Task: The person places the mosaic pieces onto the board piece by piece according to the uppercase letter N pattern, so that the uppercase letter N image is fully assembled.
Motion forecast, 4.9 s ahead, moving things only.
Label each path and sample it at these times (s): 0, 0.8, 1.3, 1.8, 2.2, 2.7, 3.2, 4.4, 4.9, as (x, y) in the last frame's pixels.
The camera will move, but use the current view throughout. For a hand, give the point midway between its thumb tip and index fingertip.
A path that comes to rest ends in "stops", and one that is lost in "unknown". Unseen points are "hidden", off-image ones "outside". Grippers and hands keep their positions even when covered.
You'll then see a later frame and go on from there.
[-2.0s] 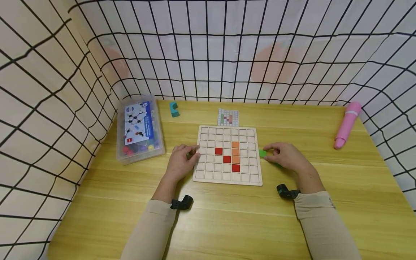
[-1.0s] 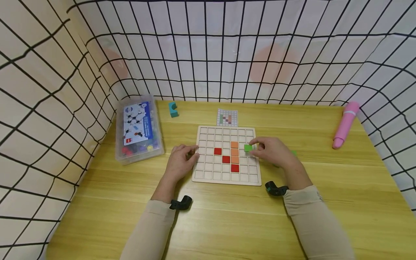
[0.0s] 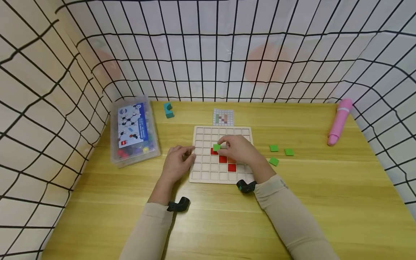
green square mosaic tile: (216, 147) (209, 144) stops
right hand: (220, 148) (212, 144) (210, 144) (213, 142) (233, 142) (261, 144) (274, 146) stops

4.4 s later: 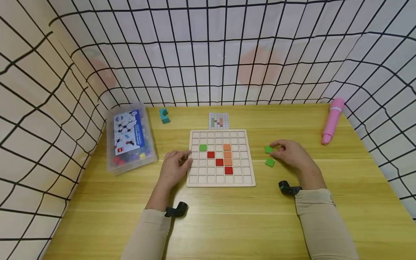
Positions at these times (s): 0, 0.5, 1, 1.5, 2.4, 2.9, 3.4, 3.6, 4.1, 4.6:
green square mosaic tile: (268, 149) (267, 148) (254, 149) (241, 151) (215, 155) (207, 155) (203, 154) stops
right hand: (272, 150) (270, 149) (258, 150) (244, 153) (218, 157) (211, 157) (207, 156) (206, 155) (207, 154) (233, 149)

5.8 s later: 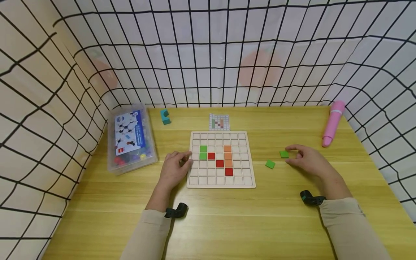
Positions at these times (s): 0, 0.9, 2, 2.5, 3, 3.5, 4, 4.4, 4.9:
green square mosaic tile: (284, 154) (284, 155) (255, 154) (232, 158) (213, 162) (203, 163) stops
right hand: (287, 154) (287, 155) (259, 155) (236, 160) (217, 164) (208, 164) (207, 164) (218, 161) (247, 158)

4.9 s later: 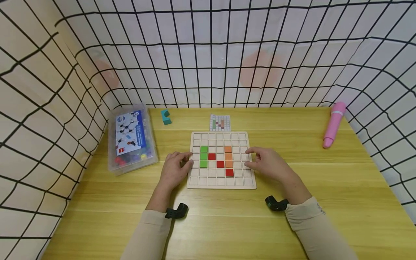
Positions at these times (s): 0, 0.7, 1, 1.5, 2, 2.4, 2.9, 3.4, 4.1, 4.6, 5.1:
green square mosaic tile: (271, 165) (271, 165) (271, 165) (271, 165) (270, 163) (256, 161) (233, 165) (212, 171) (203, 172) stops
right hand: (248, 159) (272, 163) (275, 166) (274, 166) (273, 164) (260, 163) (238, 167) (217, 172) (207, 173) (207, 173) (226, 167)

